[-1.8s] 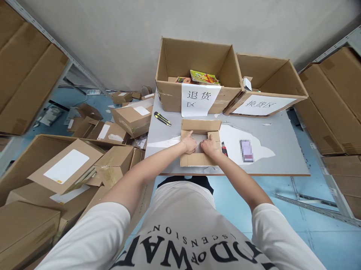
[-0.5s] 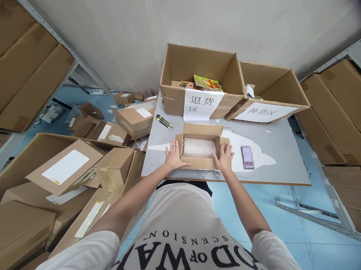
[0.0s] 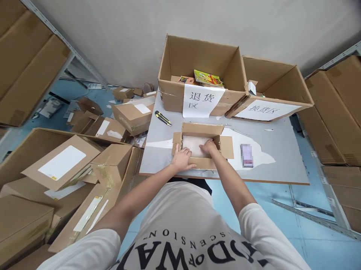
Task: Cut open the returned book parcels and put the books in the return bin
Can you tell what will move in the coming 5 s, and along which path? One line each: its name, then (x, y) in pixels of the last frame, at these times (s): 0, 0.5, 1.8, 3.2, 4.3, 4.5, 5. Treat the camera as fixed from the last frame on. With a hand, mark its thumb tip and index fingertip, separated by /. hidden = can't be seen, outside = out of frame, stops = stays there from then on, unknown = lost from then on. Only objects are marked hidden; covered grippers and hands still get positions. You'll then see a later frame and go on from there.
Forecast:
small cardboard box with open flaps: (202, 147) (203, 146) (201, 149) (193, 134) stops
tan book with colorful semicircle logo: hidden hidden (198, 141) (203, 144) (206, 149) (207, 150) (204, 141)
white foam wrapping sleeve: (195, 146) hidden (198, 147) (206, 148) (209, 152) (210, 153) (203, 140)
left hand: (197, 164)/(192, 154) (196, 164)/(191, 157) (191, 163)/(189, 159) (181, 153)/(183, 142) (196, 151)/(194, 143) (196, 150)/(196, 144) (189, 138)/(190, 133)

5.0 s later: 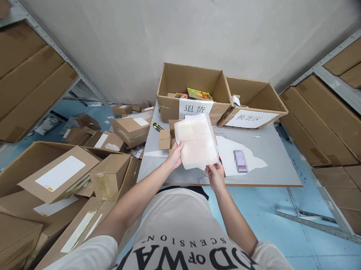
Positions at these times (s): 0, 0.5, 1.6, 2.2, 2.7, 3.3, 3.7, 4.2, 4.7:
tan book with colorful semicircle logo: (197, 144) (200, 151) (208, 152) (207, 138) (201, 143) (204, 146) (200, 146) (197, 148) (196, 143)
white foam wrapping sleeve: (196, 141) (192, 132) (144, 133) (149, 149) stops
left hand: (184, 141)/(185, 138) (178, 128)/(180, 129) (153, 138)/(140, 131) (212, 151)/(202, 134) (200, 153)/(196, 143) (199, 151)/(196, 143) (195, 151)/(192, 144) (189, 154)/(189, 146) (187, 149)/(187, 142)
right hand: (209, 162)/(209, 160) (211, 163)/(212, 159) (216, 168)/(218, 164) (212, 156)/(213, 153) (211, 163)/(210, 152) (221, 157)/(215, 149) (216, 157)/(211, 151) (213, 160)/(208, 153) (209, 156)/(205, 148)

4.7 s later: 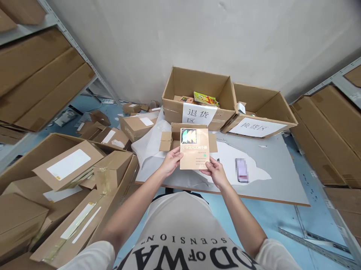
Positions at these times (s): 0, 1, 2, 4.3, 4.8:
small cardboard box with open flaps: (175, 138) (175, 138) (183, 144) (134, 108) (134, 108)
tan book with colorful semicircle logo: (195, 149) (210, 105) stops
white foam wrapping sleeve: (149, 149) (149, 149) (148, 146) (129, 113) (129, 113)
left hand: (184, 154)/(185, 147) (161, 157)/(160, 156) (159, 145)/(165, 147) (62, 126)/(72, 121) (5, 210)/(32, 189)
right hand: (206, 163)/(204, 155) (220, 104)/(219, 105) (203, 156)/(197, 156) (151, 122)/(150, 121) (126, 133)/(123, 132)

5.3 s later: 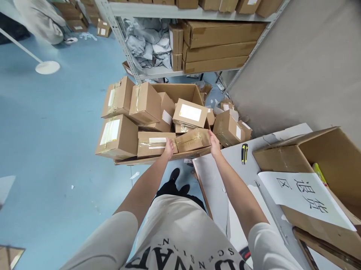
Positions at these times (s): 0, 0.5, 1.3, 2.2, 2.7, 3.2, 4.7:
taped cardboard parcel with white labels: (193, 140) (193, 142) (191, 137) (227, 172) (247, 207) stops
left hand: (165, 138)/(173, 139) (168, 136)/(176, 138) (166, 130)/(173, 126) unknown
right hand: (211, 136)/(209, 130) (202, 137)/(202, 132) (213, 138)/(210, 132) (251, 206)/(254, 194) (275, 257)/(276, 242) (272, 253)/(272, 241) (260, 245)/(255, 238)

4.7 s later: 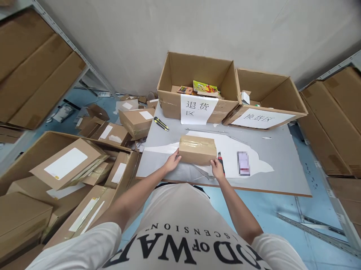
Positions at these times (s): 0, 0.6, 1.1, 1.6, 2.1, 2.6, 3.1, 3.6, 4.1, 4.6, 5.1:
taped cardboard parcel with white labels: (197, 150) (194, 157) stops
right hand: (211, 161)/(209, 160) (210, 156)/(210, 161) (209, 156)/(208, 159) (213, 163)/(210, 161) (206, 168)/(207, 164) (212, 159)/(211, 160) (210, 155)/(210, 158) (214, 156)/(210, 158) (207, 168)/(207, 161) (209, 159)/(206, 158) (210, 157)/(207, 161)

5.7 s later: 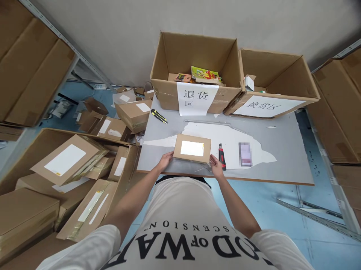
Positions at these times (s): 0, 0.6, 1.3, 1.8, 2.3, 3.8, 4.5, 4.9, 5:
red and black utility knife: (222, 156) (222, 156) (222, 156) (222, 156) (224, 152) (172, 141) (185, 140) (213, 146) (218, 147)
left hand: (176, 155)/(177, 151) (177, 151)/(178, 148) (179, 146)/(178, 144) (179, 148)/(177, 146) (178, 149)/(174, 143) (189, 167)/(189, 152) unknown
right hand: (209, 159)/(209, 153) (208, 157)/(209, 150) (211, 147)/(210, 149) (211, 148)/(210, 151) (218, 159)/(223, 153) (192, 149)/(184, 144) (202, 148)/(193, 146) (231, 152)/(216, 149) (235, 153)/(219, 149)

